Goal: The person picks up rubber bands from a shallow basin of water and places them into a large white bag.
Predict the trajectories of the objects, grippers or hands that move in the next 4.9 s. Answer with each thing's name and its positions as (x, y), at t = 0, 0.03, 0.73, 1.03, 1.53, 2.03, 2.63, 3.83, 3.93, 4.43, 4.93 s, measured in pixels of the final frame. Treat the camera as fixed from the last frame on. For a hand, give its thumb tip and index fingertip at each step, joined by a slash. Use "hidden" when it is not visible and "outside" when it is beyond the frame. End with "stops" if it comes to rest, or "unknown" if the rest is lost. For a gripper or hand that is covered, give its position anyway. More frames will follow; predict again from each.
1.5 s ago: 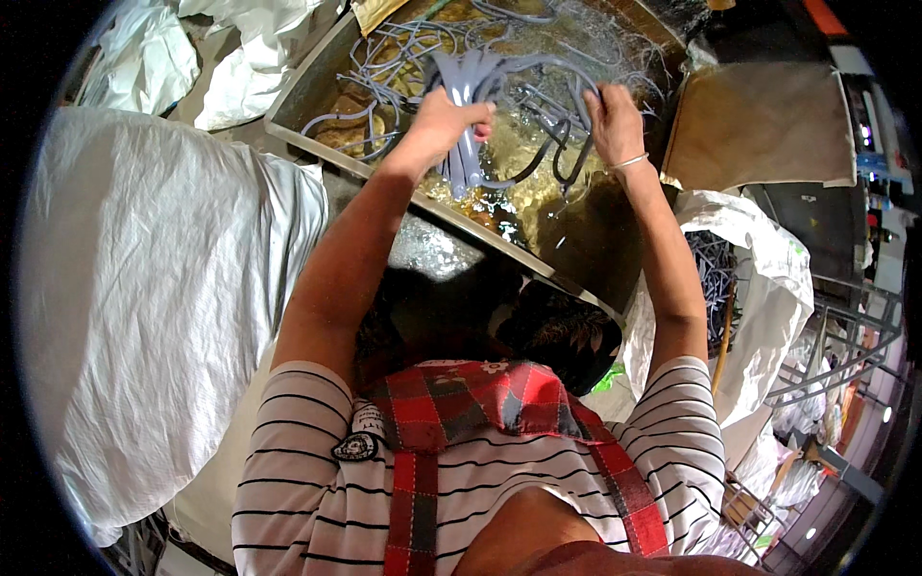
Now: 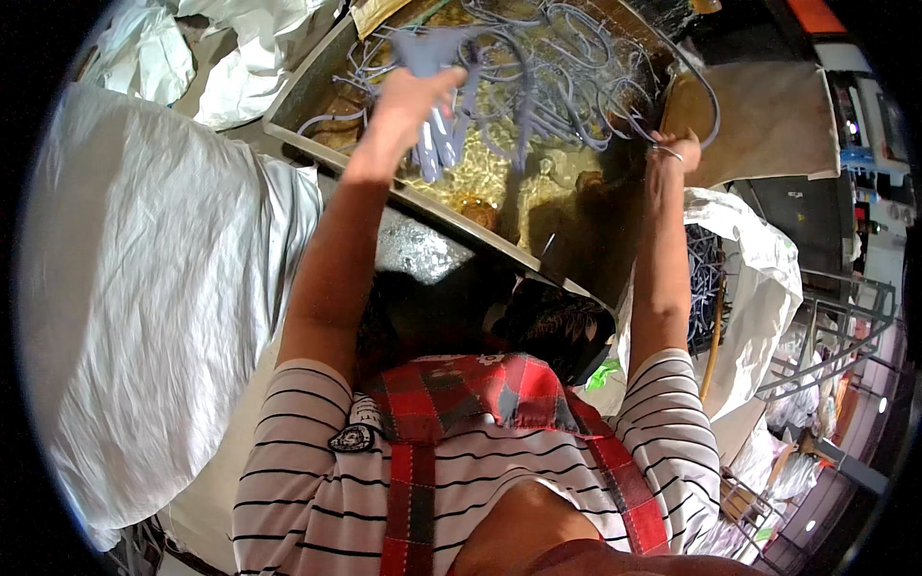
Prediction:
bundle of gray rubber bands: (436, 72) (417, 78) (452, 83) (447, 81) (445, 83) (446, 90) (450, 97) (460, 104) (440, 96) (467, 75) (518, 145)
gray rubber offcuts: hidden hidden hidden (540, 139) (565, 222) (521, 151) (502, 225) (503, 149) (539, 163) hidden hidden
left hand: (453, 71)/(443, 85) (430, 60)/(423, 75) (442, 56)/(449, 65) (414, 41)/(428, 59) (408, 40)/(427, 55) (403, 43)/(422, 58) (422, 51)/(437, 63) (423, 54)/(443, 66) (386, 50)/(407, 57) (488, 93)/(486, 93) (523, 202)/(523, 182)
right hand: (688, 129)/(679, 131) (694, 135)/(685, 137) (575, 92)/(567, 75) (529, 146)/(521, 140) (558, 149)/(568, 185) (473, 152)/(478, 138) (474, 186)/(488, 191) (540, 127)/(531, 130) (572, 138)/(561, 140) (735, 261)/(764, 259) (584, 125)/(569, 125)

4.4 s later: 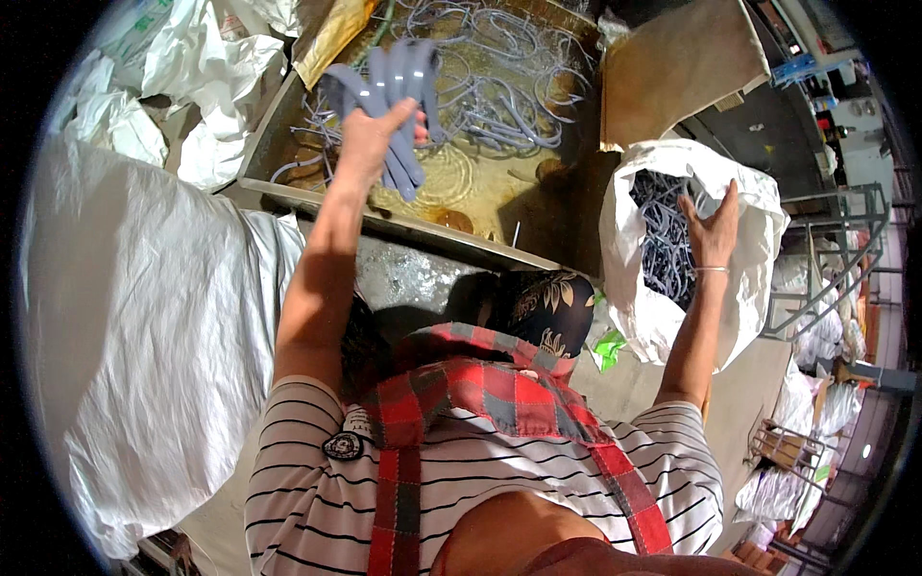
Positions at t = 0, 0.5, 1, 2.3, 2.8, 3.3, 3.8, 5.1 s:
bundle of gray rubber bands: (389, 94) (450, 141) (405, 190) hidden hidden (151, 371) (145, 401) hidden
large white woven bag: (144, 324) (144, 324) (144, 324) (144, 324) (134, 385) (146, 393) (135, 375) (141, 338)
left hand: (411, 104)/(412, 105) (466, 188)/(464, 173) (376, 115)/(414, 118) unknown
right hand: (692, 190)/(721, 179) (508, 109)/(495, 113) (452, 270)/(447, 257) unknown

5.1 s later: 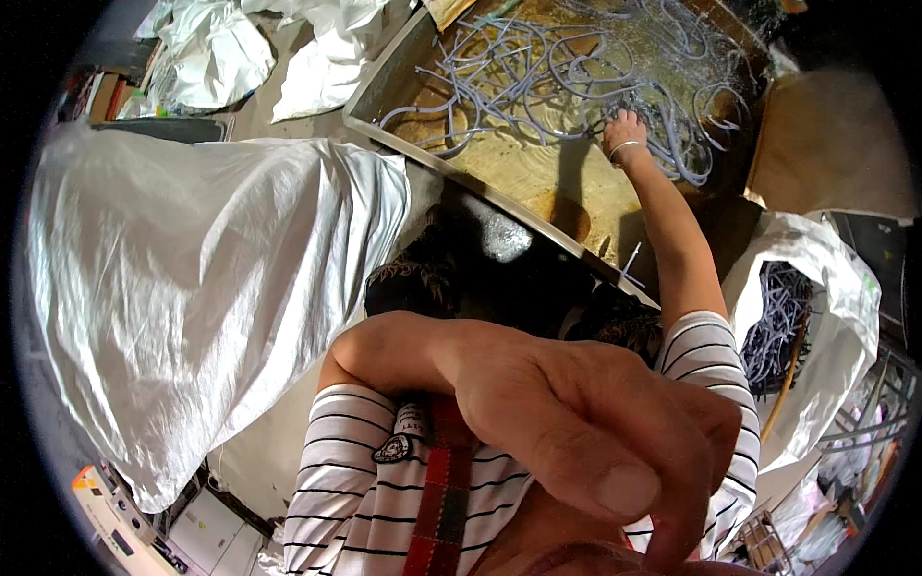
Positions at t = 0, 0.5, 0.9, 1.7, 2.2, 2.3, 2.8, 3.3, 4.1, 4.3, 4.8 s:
bundle of gray rubber bands: hidden (537, 150) (547, 142) (505, 34) (413, 55) (392, 67) (375, 75) (475, 90) (505, 72) (396, 60) (467, 57)
left hand: (626, 515)/(641, 573) (592, 185)/(589, 192) (569, 132)/(574, 148) (514, 59)/(507, 71) (444, 52)/(442, 55) (421, 51)/(425, 51) (427, 61)/(419, 65) (477, 69)/(484, 83) (517, 78)/(514, 67) (431, 39)/(429, 34) (508, 82)/(498, 72)
right hand: (609, 134)/(614, 129) (573, 163)/(578, 152) (567, 178)/(576, 149) (636, 156)/(656, 161) (582, 49)/(585, 58) (560, 72)/(564, 83) (512, 68)/(519, 76) (496, 125)/(508, 89) (595, 66)/(601, 60) (591, 117)/(598, 109) (584, 122)/(600, 114)

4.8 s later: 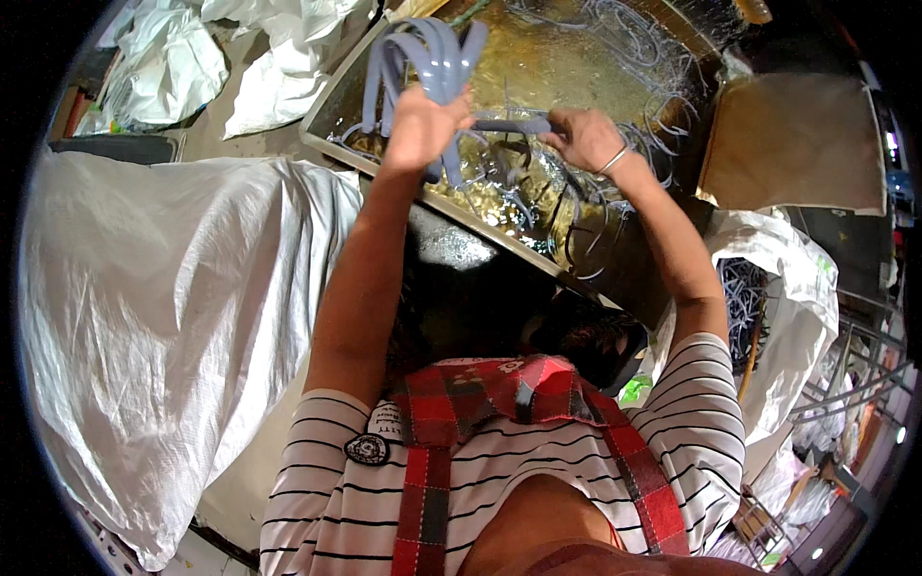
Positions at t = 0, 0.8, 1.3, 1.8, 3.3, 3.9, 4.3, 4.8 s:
bundle of gray rubber bands: (432, 75) (452, 81) (373, 94) (389, 94) (498, 109) (456, 83) (503, 88) (494, 118)
gray rubber offcuts: hidden hidden hidden hidden hidden (598, 150) (558, 119) (557, 116)
left hand: (474, 101)/(462, 89) (468, 100)/(461, 80) (397, 75)/(397, 77) (398, 81)/(395, 83) (517, 108)/(511, 109) (429, 55)/(433, 63) (495, 75)/(494, 85) (481, 78)/(485, 83)
right hand: (544, 137)/(558, 128) (545, 180)/(558, 156) (623, 127)/(631, 127) (513, 60)/(512, 48) (557, 166)/(546, 104) (573, 145)/(578, 146) (547, 123)/(558, 117) (541, 144)/(547, 142)

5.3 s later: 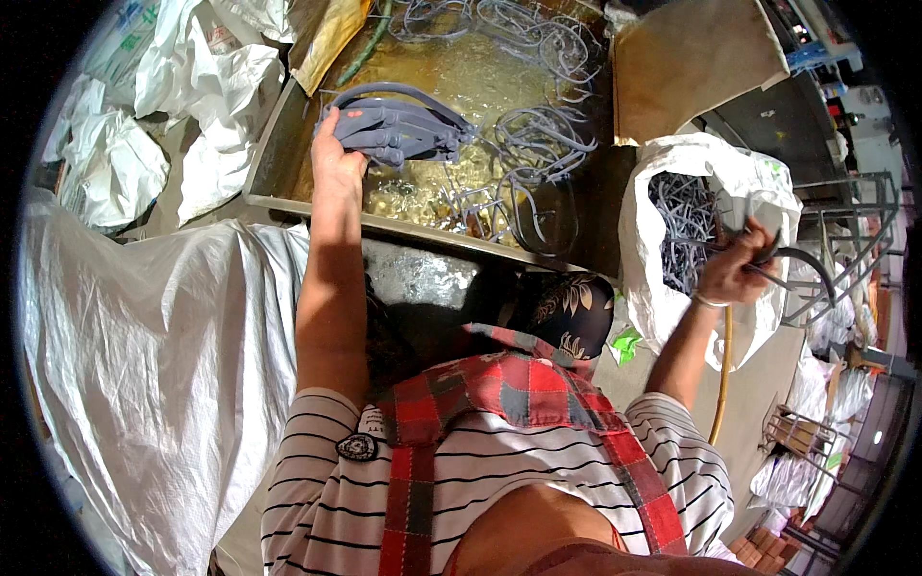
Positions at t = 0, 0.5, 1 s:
bundle of gray rubber bands: (396, 130) (432, 137) (404, 146)
left hand: (333, 108)/(345, 110) (384, 100)/(398, 113) (352, 112)/(369, 117)
right hand: (741, 224)/(739, 223) (497, 131)/(493, 135) (502, 124)/(498, 125)

